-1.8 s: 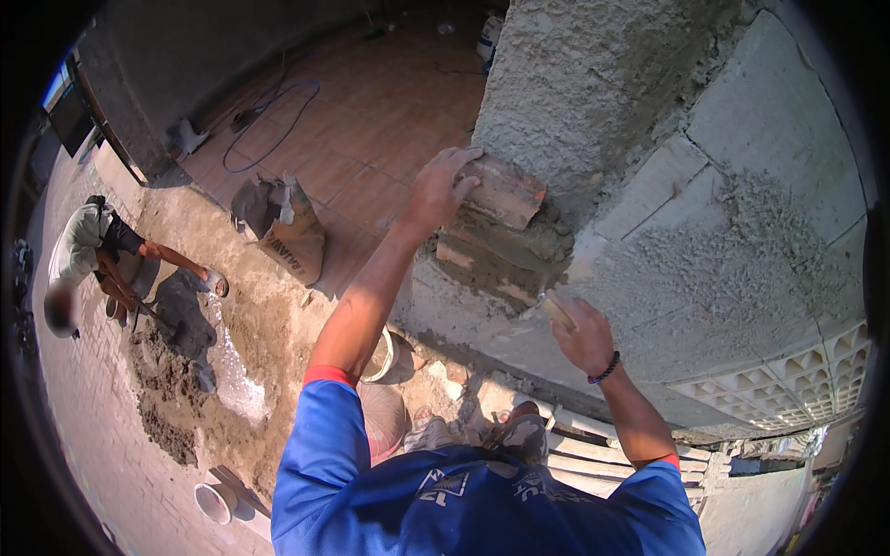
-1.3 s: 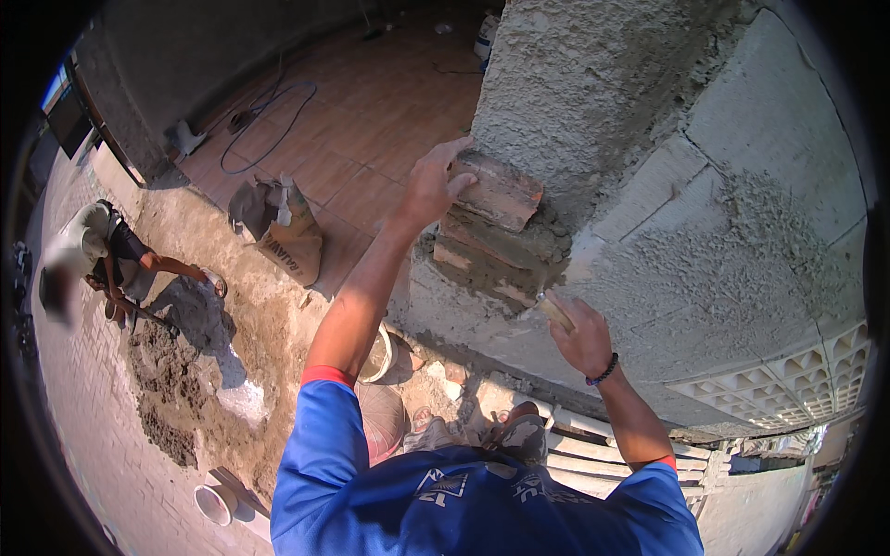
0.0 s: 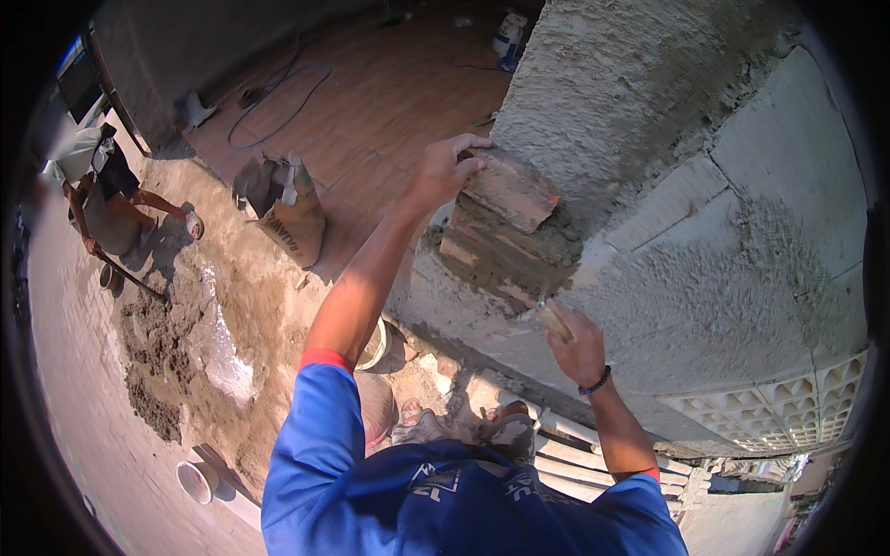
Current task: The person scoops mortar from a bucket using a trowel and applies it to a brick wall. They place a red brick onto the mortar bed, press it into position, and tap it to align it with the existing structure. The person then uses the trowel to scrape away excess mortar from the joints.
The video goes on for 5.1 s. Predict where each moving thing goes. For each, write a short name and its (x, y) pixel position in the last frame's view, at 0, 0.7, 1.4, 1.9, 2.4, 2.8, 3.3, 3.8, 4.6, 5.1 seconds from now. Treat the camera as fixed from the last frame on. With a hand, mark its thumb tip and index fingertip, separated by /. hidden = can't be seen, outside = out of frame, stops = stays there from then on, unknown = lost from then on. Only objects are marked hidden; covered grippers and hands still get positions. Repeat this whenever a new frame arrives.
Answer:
steel trowel with wooden handle: (545, 307) (519, 375) (523, 400) (448, 373) (465, 386) (474, 383) (465, 353) (497, 340) (482, 379) (535, 335)
white plastic mortar bucket: (371, 345) (371, 345) (362, 342) (433, 368) (460, 376) (470, 366) (469, 359) (481, 362) (497, 368) (491, 329)
left hand: (484, 164)/(488, 141) (395, 351)/(386, 354) (381, 357)/(384, 356) (424, 409)/(408, 389) (421, 403)/(414, 369) (435, 389)/(427, 344) (417, 383)/(417, 356) (438, 387)/(438, 335) (451, 387)/(456, 336) (432, 359)/(432, 333)
right hand: (552, 335)/(553, 302) (540, 415)/(541, 397) (540, 433)/(540, 419) (470, 391)/(466, 370) (497, 408)/(478, 390) (488, 407)/(485, 390) (502, 388)/(490, 362) (509, 365)/(507, 349) (495, 396)/(488, 372) (580, 384)/(580, 350)

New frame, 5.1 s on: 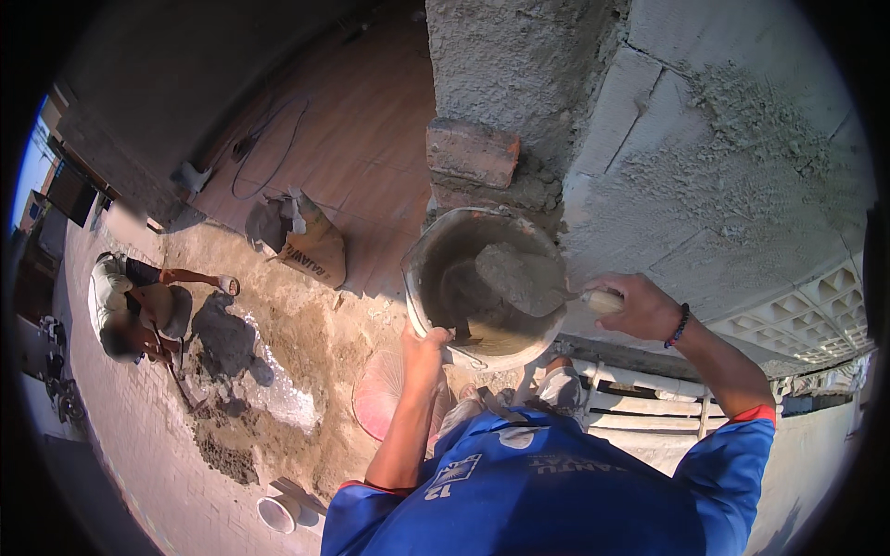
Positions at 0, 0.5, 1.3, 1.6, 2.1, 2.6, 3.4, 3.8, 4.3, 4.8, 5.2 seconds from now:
steel trowel with wooden handle: (540, 285) (584, 210) (594, 216) (576, 261) (461, 285) (471, 310) (475, 312) (466, 264) (503, 300) (491, 319) (556, 303)
white plastic mortar bucket: (485, 288) (499, 282) (499, 283) (483, 297) (447, 293) (446, 303) (438, 312) (434, 290) (451, 300) (470, 297) (462, 299)
left hand: (447, 333)/(442, 309) (458, 327)/(454, 303) (462, 323)/(456, 295) (450, 338)/(444, 308) (406, 342)/(402, 308) (416, 338)/(398, 295) (417, 348)/(389, 306) (421, 337)/(401, 283) (442, 356)/(435, 299) (433, 347)/(415, 308) (427, 345)/(422, 318)
right hand: (598, 324)/(590, 289) (640, 220)/(635, 216) (656, 251)/(652, 226) (644, 292)/(635, 266) (516, 309)/(500, 285) (524, 320)/(494, 303) (526, 322)/(500, 305) (490, 292)/(485, 277) (509, 307)/(508, 302) (539, 336)/(529, 321) (634, 317)/(611, 278)

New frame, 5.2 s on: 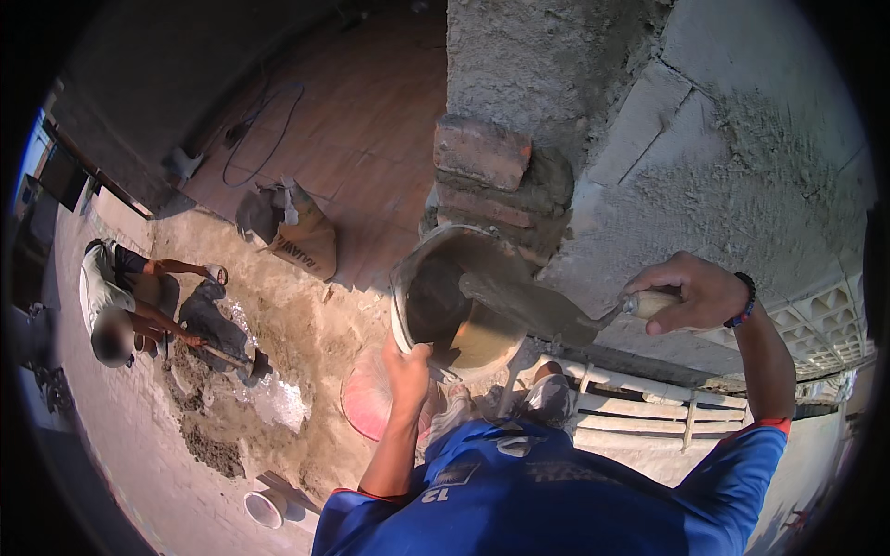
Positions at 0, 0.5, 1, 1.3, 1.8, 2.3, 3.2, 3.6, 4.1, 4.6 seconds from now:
steel trowel with wooden handle: (563, 313) (608, 211) (592, 248) (552, 206) (559, 180) (550, 164) (569, 244) (589, 223) (595, 211) (529, 273)
white plastic mortar bucket: (463, 302) (464, 307) (475, 310) (483, 316) (468, 313) (491, 304) (475, 294) (472, 307) (478, 301) (458, 312)
left hand: (426, 348)/(420, 320) (428, 350)/(421, 318) (442, 353)/(433, 321) (453, 355)/(440, 319) (444, 353)/(425, 322) (462, 342)/(451, 310) (449, 335)/(438, 304) (445, 347)/(437, 316) (452, 340)/(442, 307) (440, 352)/(423, 321)
right hand: (641, 331)/(619, 290) (664, 259)/(651, 238) (656, 288)/(650, 272) (612, 226)/(615, 221) (614, 167)/(613, 164) (601, 148)/(601, 142) (613, 305)/(613, 273) (606, 284)/(612, 255) (609, 282)/(622, 256) (542, 307)/(549, 281)

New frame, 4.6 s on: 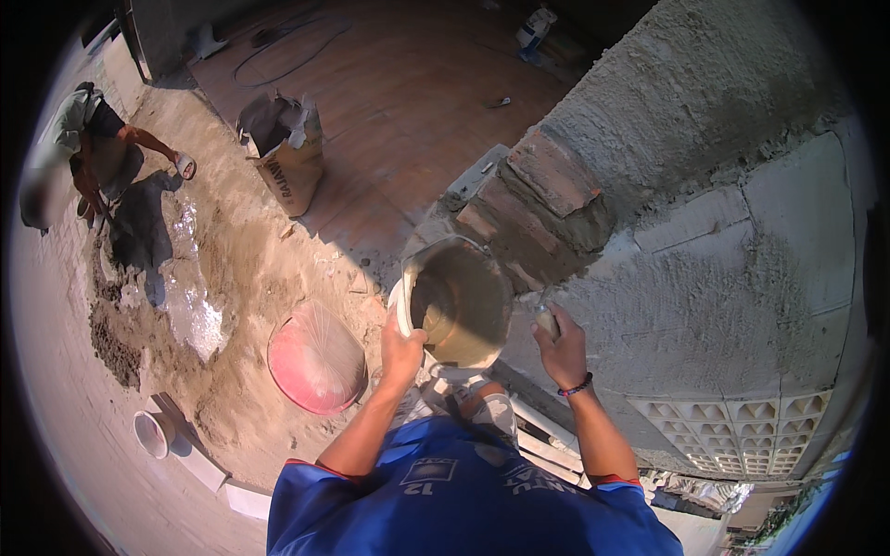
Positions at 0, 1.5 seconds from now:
steel trowel with wooden handle: (535, 292) (526, 361)
white plastic mortar bucket: (452, 303) (318, 369)
left hand: (421, 336)/(412, 298) (311, 398)/(307, 393)
right hand: (537, 327)/(549, 306) (525, 402)/(531, 392)

